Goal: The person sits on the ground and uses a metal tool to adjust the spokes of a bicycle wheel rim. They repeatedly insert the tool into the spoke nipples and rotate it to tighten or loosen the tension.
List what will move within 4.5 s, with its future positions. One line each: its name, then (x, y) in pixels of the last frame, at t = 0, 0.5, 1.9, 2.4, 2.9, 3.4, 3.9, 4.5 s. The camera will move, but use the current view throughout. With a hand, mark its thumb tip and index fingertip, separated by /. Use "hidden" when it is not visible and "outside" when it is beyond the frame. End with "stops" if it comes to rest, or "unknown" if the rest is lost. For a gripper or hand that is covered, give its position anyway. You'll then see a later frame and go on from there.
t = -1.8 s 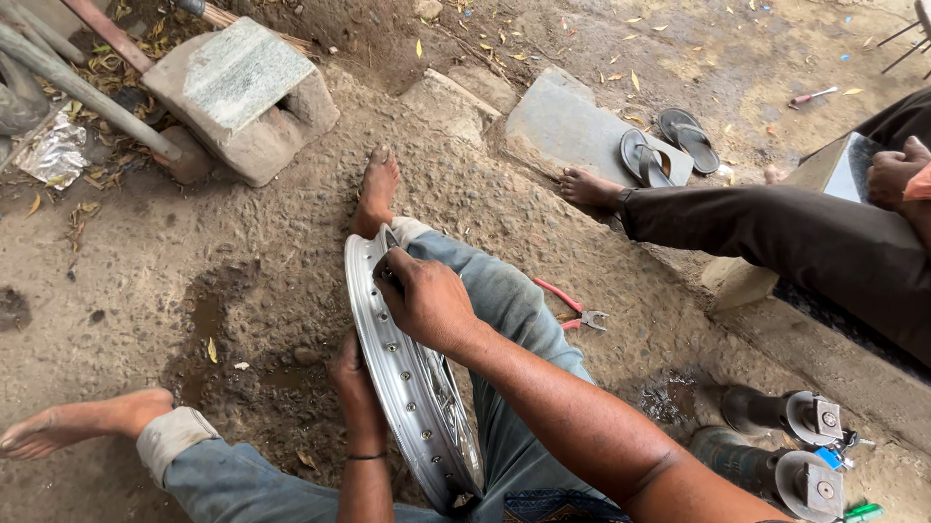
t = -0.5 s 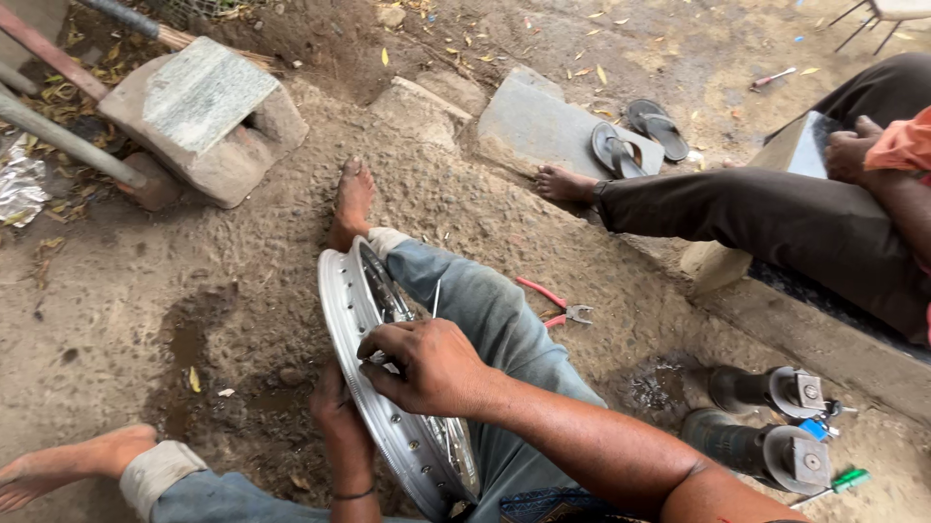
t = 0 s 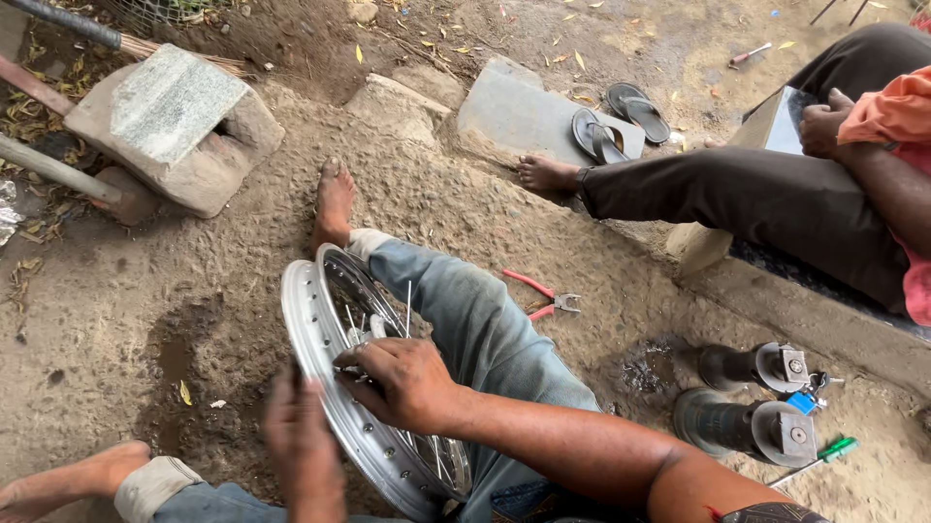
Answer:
silver spoked wheel rim: (378, 381) (372, 371) (373, 406) (387, 389) (368, 384) (387, 379) stops
small metal spoke wrench: (349, 375) (514, 250) (462, 333) hidden hidden hidden (441, 408) (438, 408)
left hand: (306, 383)/(307, 366) (337, 392)/(343, 400) (364, 429)/(384, 447) (357, 433)/(369, 422) (358, 401)/(370, 388) (344, 350)/(364, 326) (342, 351)/(352, 331) (326, 351)/(342, 335)
right hand: (343, 384)/(346, 363) (494, 245)/(495, 232) (442, 333)/(445, 328) (419, 372)/(427, 365) unknown

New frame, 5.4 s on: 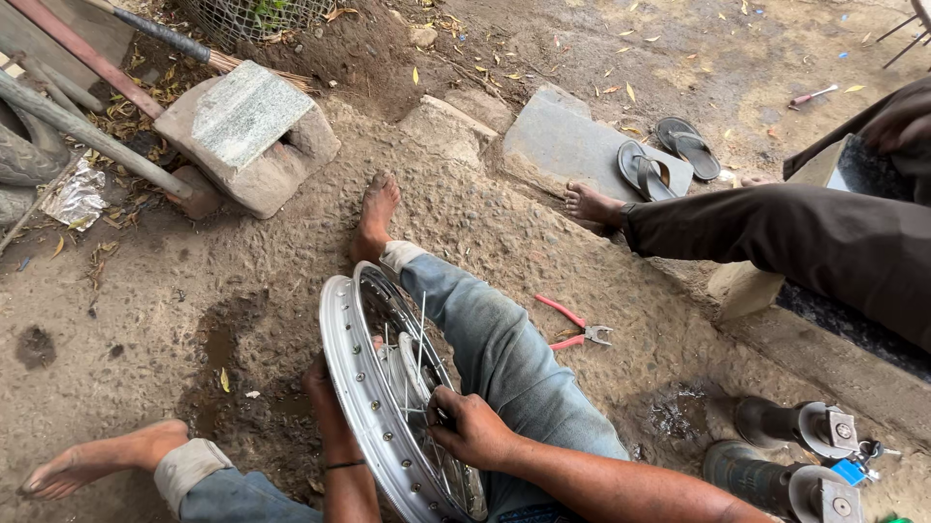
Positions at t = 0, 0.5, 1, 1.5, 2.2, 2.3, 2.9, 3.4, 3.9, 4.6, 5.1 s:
left hand: (332, 349)/(359, 346) (346, 358)/(360, 347) (335, 352)/(355, 349) (342, 355)/(352, 344) (340, 350)/(355, 343) (340, 349)/(356, 342) (333, 349)/(355, 341) (357, 353)/(362, 341) (357, 350)/(363, 340) (362, 349)/(365, 341) (354, 352)/(362, 342)

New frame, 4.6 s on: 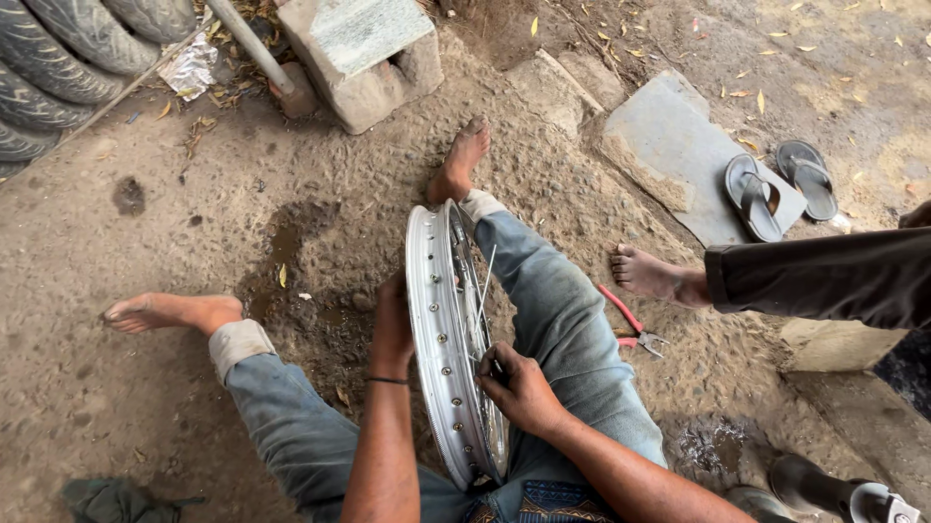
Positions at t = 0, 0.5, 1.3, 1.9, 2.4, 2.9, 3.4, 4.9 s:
small metal spoke wrench: (495, 369) (494, 369) (493, 367) (493, 369) hidden hidden hidden (512, 320)
left hand: (435, 281)/(439, 275) (426, 281)/(435, 274) (432, 287)/(434, 273) (427, 288)/(421, 278) (435, 288)/(430, 286) (444, 310)/(437, 288) (400, 326)/(426, 323) (417, 323)/(423, 308)
right hand: (480, 378)/(487, 373) (477, 379)/(487, 374) (475, 378)/(485, 373) (475, 378)/(484, 372) (483, 360)/(490, 358) (454, 309)/(458, 313) (601, 319)/(607, 317) (505, 322)/(518, 316)

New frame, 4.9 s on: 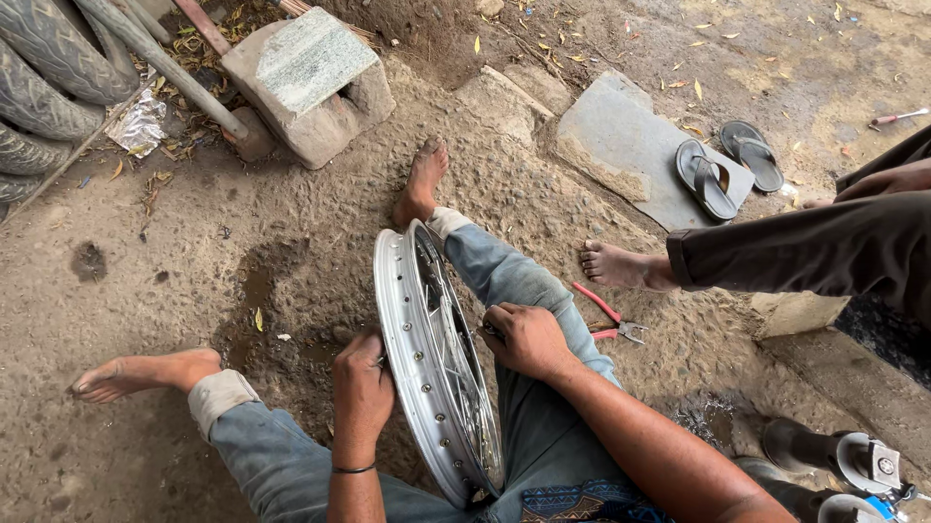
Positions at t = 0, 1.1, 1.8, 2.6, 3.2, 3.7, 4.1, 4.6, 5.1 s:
small metal spoke wrench: (487, 331) (512, 297) (455, 334) (463, 332) (464, 288) (470, 318) (476, 342) hidden hidden
left hand: (392, 348)/(396, 332) (389, 338)/(394, 320) (402, 327)/(414, 347) (415, 333)/(446, 327) (424, 334)/(444, 320) (428, 335)/(436, 312) (421, 334)/(443, 321) (421, 336)/(433, 308) (417, 334)/(436, 317)
right hand: (481, 334)/(493, 326) (494, 298)/(497, 304) (463, 309)/(455, 327) (473, 316)/(465, 326) (454, 291)/(449, 283) (439, 292)/(430, 292) (472, 329)/(480, 330) (447, 292)/(441, 294) (459, 296)/(456, 292)

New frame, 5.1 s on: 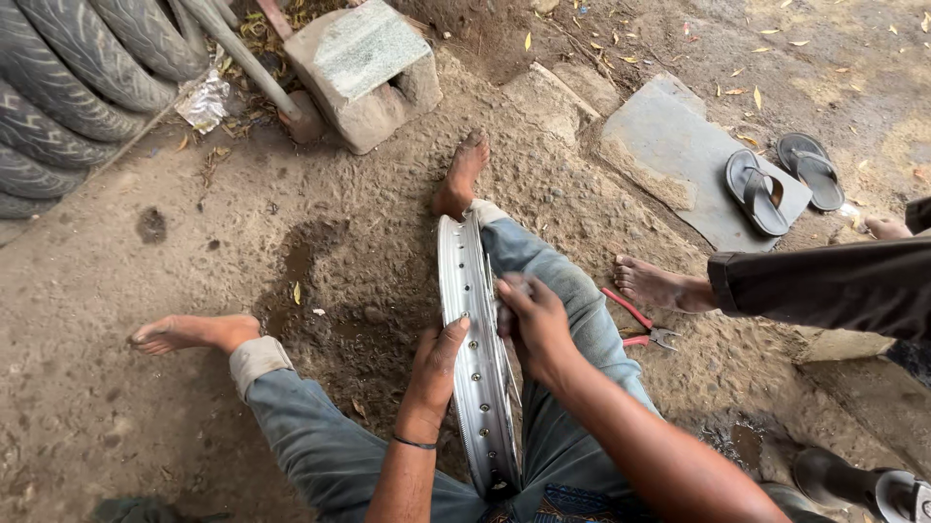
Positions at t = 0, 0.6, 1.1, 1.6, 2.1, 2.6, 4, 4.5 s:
small metal spoke wrench: hidden (509, 347) (519, 342) (528, 338) (531, 340) (507, 283) (505, 293) (494, 286)
right hand: (503, 289)/(500, 286) (508, 339)/(521, 345) (503, 291)/(505, 285) (512, 325)/(522, 330) (511, 333)/(521, 338) (499, 287)/(489, 281) (491, 298)/(489, 296) (477, 286)/(468, 286)

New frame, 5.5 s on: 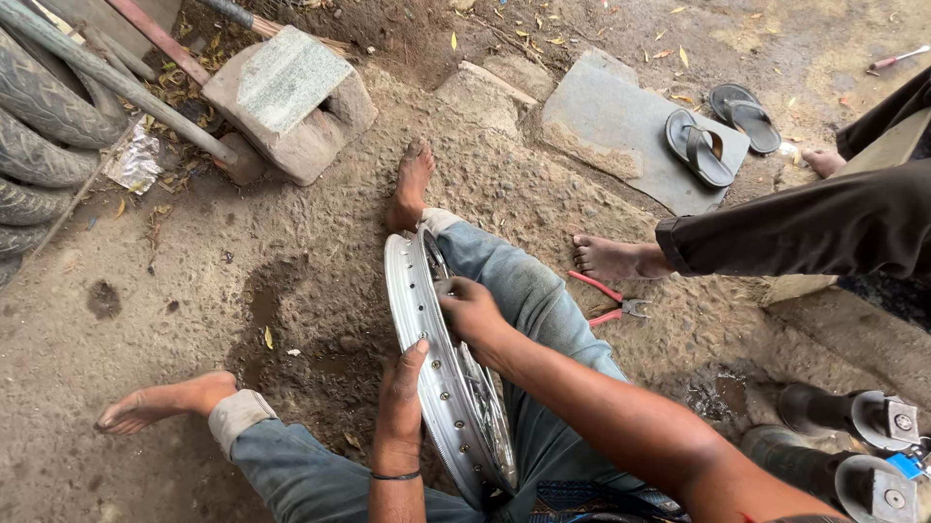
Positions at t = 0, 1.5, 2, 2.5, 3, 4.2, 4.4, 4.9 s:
small metal spoke wrench: (444, 288) (478, 321) (445, 295) hidden hidden hidden hidden hidden
left hand: (417, 344)/(434, 326) (417, 347)/(439, 333) (400, 353)/(406, 333) (405, 350)/(424, 329) (412, 350)/(415, 338) (412, 342)/(412, 317) (414, 343)/(410, 316) (411, 352)/(416, 335)
right hand: (435, 296)/(435, 295) (457, 321)/(462, 328) (444, 297)/(440, 300) (443, 306)/(445, 306) (437, 312)/(446, 308) (441, 310)/(447, 303) (440, 310)/(447, 305) (438, 316)/(447, 312)

